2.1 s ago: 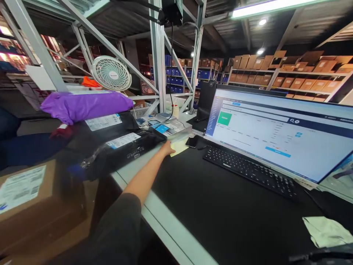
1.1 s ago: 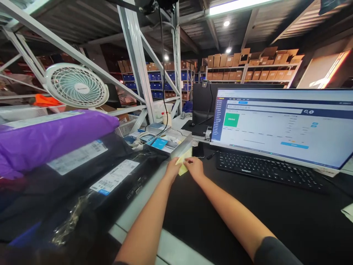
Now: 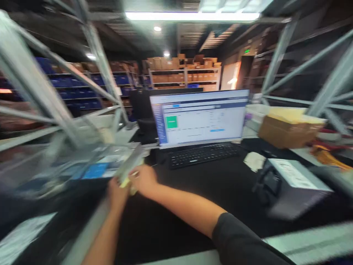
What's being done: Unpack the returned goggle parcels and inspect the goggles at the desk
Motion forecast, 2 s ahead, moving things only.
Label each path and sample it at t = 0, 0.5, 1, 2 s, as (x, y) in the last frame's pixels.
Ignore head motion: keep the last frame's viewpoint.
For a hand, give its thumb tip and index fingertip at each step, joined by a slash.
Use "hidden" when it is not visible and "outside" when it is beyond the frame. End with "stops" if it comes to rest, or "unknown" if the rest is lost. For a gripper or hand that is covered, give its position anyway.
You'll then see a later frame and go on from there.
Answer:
yellow label sheet: (130, 179) (138, 175) stops
goggle box with white label: (292, 188) (292, 188) (293, 187) (285, 187)
right hand: (132, 178)/(130, 177) (348, 183)/(342, 185) (318, 169)/(320, 172) (305, 173)/(307, 174)

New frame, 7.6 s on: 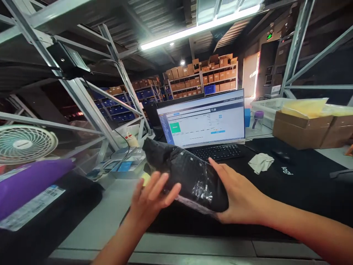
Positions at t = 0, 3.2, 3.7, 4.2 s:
black plastic mailer bag: (188, 177) (171, 208) (174, 211) (169, 213)
left hand: (164, 184)/(172, 184) (149, 232)/(143, 264) (154, 238)/outside (152, 231)/(143, 242)

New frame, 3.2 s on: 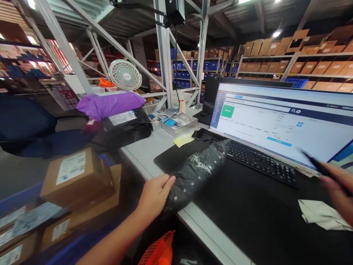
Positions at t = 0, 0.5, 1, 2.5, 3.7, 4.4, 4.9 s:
slim black utility knife: hidden hidden (302, 176) hidden hidden (326, 189) (326, 189)
left hand: (173, 178)/(162, 193) (174, 184)/(165, 199) (175, 178)/(167, 180) (186, 169)/(181, 175) (196, 179)/(203, 152) (193, 169)/(198, 156) (192, 162)/(197, 154)

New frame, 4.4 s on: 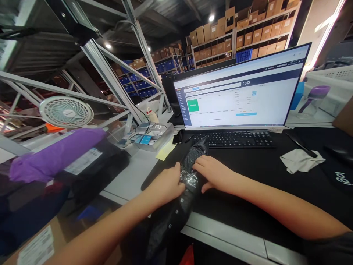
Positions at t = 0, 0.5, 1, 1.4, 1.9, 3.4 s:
black plastic mailer bag: (181, 191) (182, 194) (178, 198) (177, 208) (172, 206) (176, 210)
bubble-wrapped box: hidden (187, 182) (180, 184) (177, 186) (168, 203) (173, 205)
left hand: (179, 183)/(180, 164) (175, 176)/(179, 163) (159, 176)/(170, 168) (164, 191)/(165, 174) outside/(139, 249) (174, 220)/(161, 216)
right hand: (203, 193)/(196, 171) (200, 190)/(201, 183) (196, 197)/(205, 202) (196, 228)/(187, 203) (176, 246)/(185, 244) (187, 232)/(197, 235)

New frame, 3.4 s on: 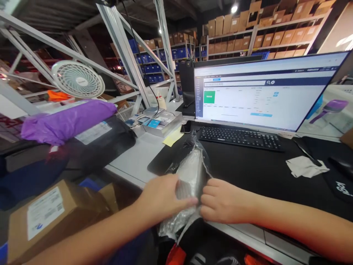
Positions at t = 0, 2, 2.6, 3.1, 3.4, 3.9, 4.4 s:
black plastic mailer bag: (190, 188) (192, 188) (194, 182) (189, 188) (188, 193) (173, 183) (171, 184)
bubble-wrapped box: (186, 184) (183, 191) (177, 182) (174, 183) (175, 186) (175, 162) (174, 160)
left hand: (188, 197)/(174, 192) (193, 148)/(188, 147) (151, 153)/(146, 160) (173, 165)/(166, 167) (184, 191)/(176, 189) (164, 167)/(153, 175) (165, 158)/(154, 168)
right hand: (202, 207)/(211, 211) (199, 142)/(199, 146) (211, 139)/(216, 147) (197, 138)/(205, 148) (189, 142)/(195, 152) (205, 153)/(211, 161) (189, 186)/(191, 186)

